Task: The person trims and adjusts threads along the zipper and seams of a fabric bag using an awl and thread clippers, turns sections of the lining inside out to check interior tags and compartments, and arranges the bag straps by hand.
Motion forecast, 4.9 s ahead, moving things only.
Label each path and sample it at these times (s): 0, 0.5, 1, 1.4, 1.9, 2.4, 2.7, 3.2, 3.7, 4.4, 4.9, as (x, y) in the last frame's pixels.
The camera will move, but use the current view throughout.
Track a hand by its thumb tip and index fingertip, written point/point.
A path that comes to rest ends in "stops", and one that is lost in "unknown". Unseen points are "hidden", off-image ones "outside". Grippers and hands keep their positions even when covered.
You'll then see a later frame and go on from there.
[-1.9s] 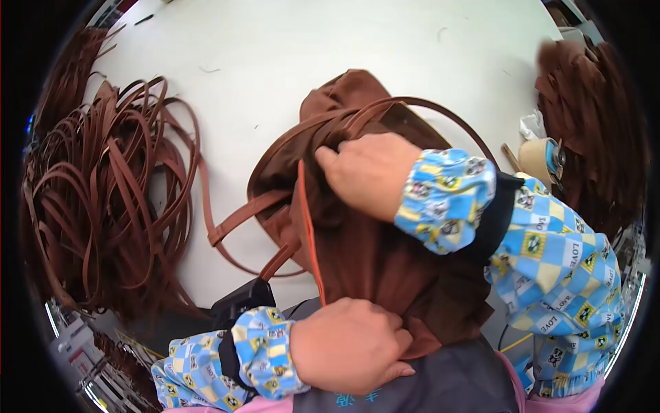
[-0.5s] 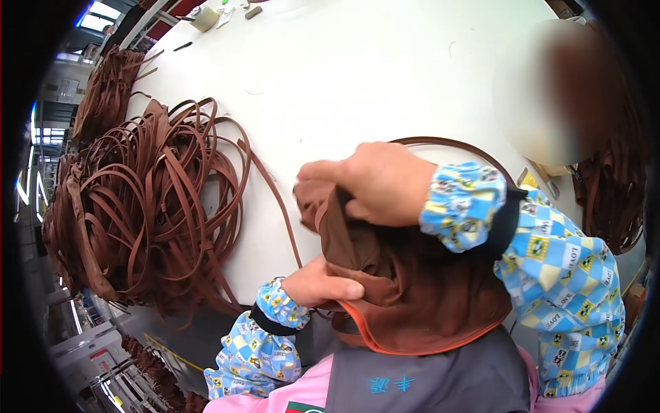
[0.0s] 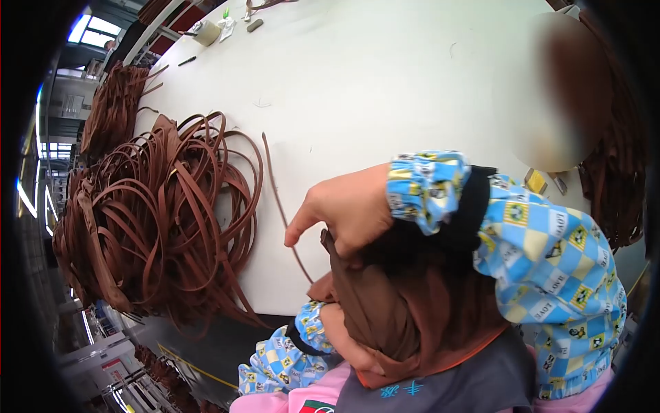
brown fabric bag with straps: (407, 305) (419, 318) (411, 288) (415, 248) (394, 216) (423, 227) (432, 219) (454, 223) (450, 213) (461, 208) (451, 237)
left hand: (395, 327)/(398, 296) (400, 271)/(372, 257) (403, 220)/(364, 209) (425, 255)/(406, 221) (471, 271)/(462, 253) (484, 302)/(488, 271) (485, 268)/(472, 234) (493, 301)/(496, 261) (488, 197)/(492, 188) (507, 258)/(503, 255) (459, 310)/(428, 317)
right hand: (341, 246)/(282, 237) (389, 217)/(366, 191) (468, 164)/(459, 133) (494, 240)/(515, 188) (511, 225)/(513, 224) (488, 248)/(497, 204) (521, 235)/(516, 200) (551, 224)/(521, 200) (542, 239)/(511, 220) (564, 232)/(539, 206) (557, 225)/(543, 193)

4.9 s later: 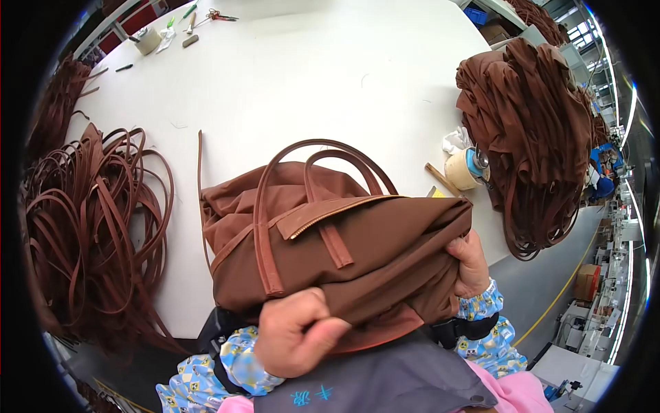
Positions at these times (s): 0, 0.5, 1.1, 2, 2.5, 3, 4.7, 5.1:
brown fabric bag with straps: (335, 253) (336, 258) (339, 254) (335, 237) stops
left hand: (347, 318)/(319, 326) (302, 265)/(298, 285) (346, 280)/(340, 258) (348, 244)/(357, 250) (352, 253)/(355, 256) (367, 282)/(363, 263) (362, 281)/(371, 271) (367, 286)/(363, 270)
right hand: (450, 236)/(437, 208) (445, 231)/(414, 220) (441, 235)/(433, 214) (383, 273)/(388, 274) (386, 269)/(392, 280) (386, 270)/(392, 279) (387, 271)/(392, 280) (390, 274)/(396, 281)

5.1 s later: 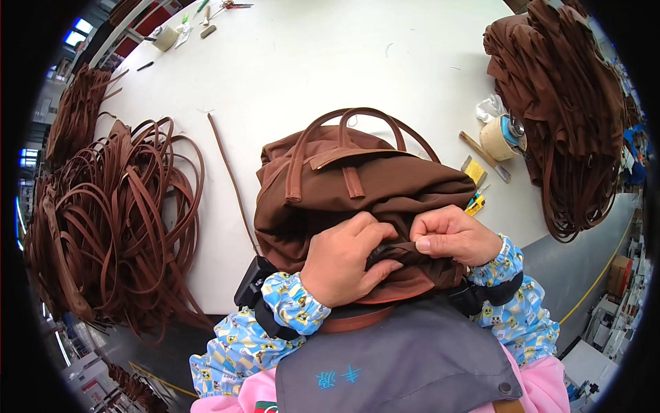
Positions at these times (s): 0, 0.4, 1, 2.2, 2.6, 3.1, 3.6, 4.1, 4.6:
brown fabric bag with straps: (361, 206) (362, 207) (360, 207) (362, 209) (364, 208) (363, 209) (385, 215) (373, 215) (341, 217)
awl with blue handle: (472, 200) (472, 200) (472, 200) (472, 200) (472, 200) (472, 200) (472, 200) (462, 210) (457, 193)
left hand: (393, 257)/(388, 239) (397, 270)/(388, 258) (398, 270)/(393, 257) (398, 263)/(396, 261) (398, 265)/(396, 262) (397, 265)/(395, 261) (372, 266)/(370, 263) (349, 267)/(345, 264) (365, 267)/(362, 258)
right hand: (417, 244)/(423, 252) (412, 248)/(418, 252) (412, 263)/(407, 251) (406, 247)/(410, 243) (406, 245)/(408, 244) (407, 244)/(406, 243) (510, 204)/(507, 203) (462, 201)/(466, 201) (460, 205)/(464, 189)

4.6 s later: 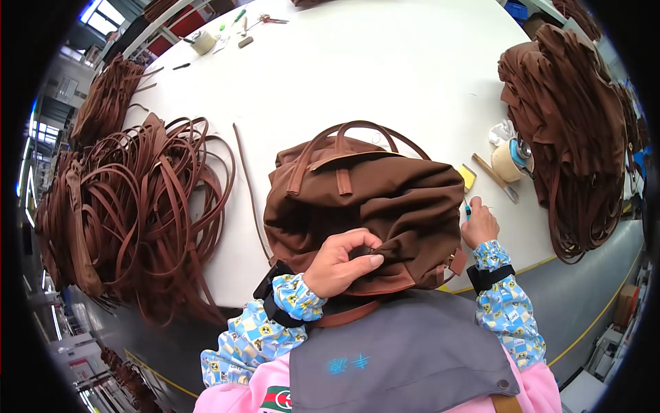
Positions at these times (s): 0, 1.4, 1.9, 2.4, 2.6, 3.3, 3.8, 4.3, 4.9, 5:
awl with blue handle: (467, 209) (415, 258) (416, 256) (508, 238) (485, 223) (474, 243) stops
metal thread clippers: hidden hidden hidden hidden hidden hidden hidden (504, 273) (412, 274) (405, 275)
left hand: (380, 259)/(378, 253) (398, 254)/(399, 249) (400, 254)/(401, 250) (399, 248)/(396, 237) (392, 243)/(392, 239) (385, 247)/(386, 253) (382, 247)/(384, 253) stops
right hand: (469, 221)/(474, 206) (432, 280)/(422, 257) (430, 274)/(421, 250) (511, 221)/(510, 200) (484, 229)/(486, 218) (428, 268)/(440, 258) (429, 270)/(430, 269) (493, 271)/(504, 270) (410, 277)/(427, 266) (409, 278)/(426, 271)

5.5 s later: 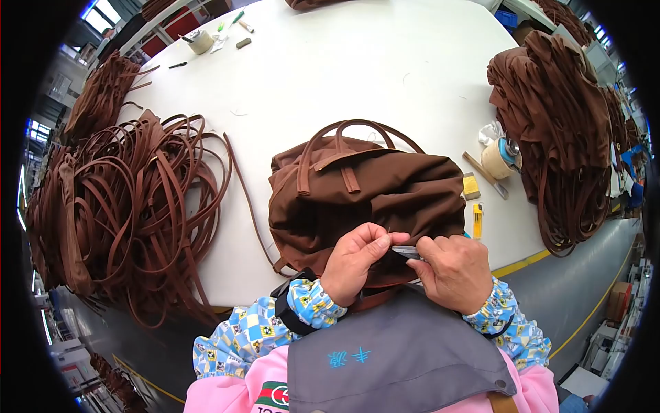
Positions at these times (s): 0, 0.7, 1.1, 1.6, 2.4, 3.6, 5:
metal thread clippers: (409, 252) (487, 238) (460, 232) (459, 222) stops
left hand: (386, 238)/(389, 243) (228, 253)/(220, 249) (368, 283)/(365, 262) (404, 275)/(413, 244) (382, 262)/(383, 257) (292, 215)/(280, 188) (336, 189)/(325, 194)
right hand: (414, 263)/(429, 257) (479, 240)/(487, 238) (461, 252)/(467, 233) (443, 255)/(449, 225) (452, 264)/(455, 236) (448, 253)/(445, 235) (439, 259)/(453, 221)

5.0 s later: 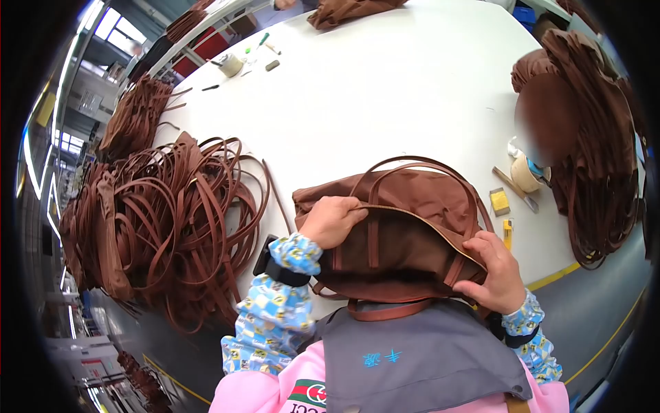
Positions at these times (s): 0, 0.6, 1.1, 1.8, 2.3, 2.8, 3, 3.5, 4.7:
brown fabric bag with straps: (392, 235) (394, 244) (402, 233) (398, 242) (406, 239) (405, 248) (420, 239) (406, 246) (413, 232)
left hand: (364, 213)/(355, 217) (362, 264)/(367, 246) (403, 275)/(406, 233) (398, 279)/(400, 227) (378, 281)/(378, 249) (322, 241)/(319, 229) (295, 252)/(293, 241) (297, 286)/(292, 273) (314, 266)/(297, 230)
right hand: (460, 281)/(475, 244) (475, 245)/(477, 242) (434, 273)/(428, 266) (531, 246)/(538, 237) (492, 265)/(490, 257) (472, 254)/(454, 265) (472, 254)/(458, 264) (476, 251)/(467, 260) (484, 255)/(492, 244)

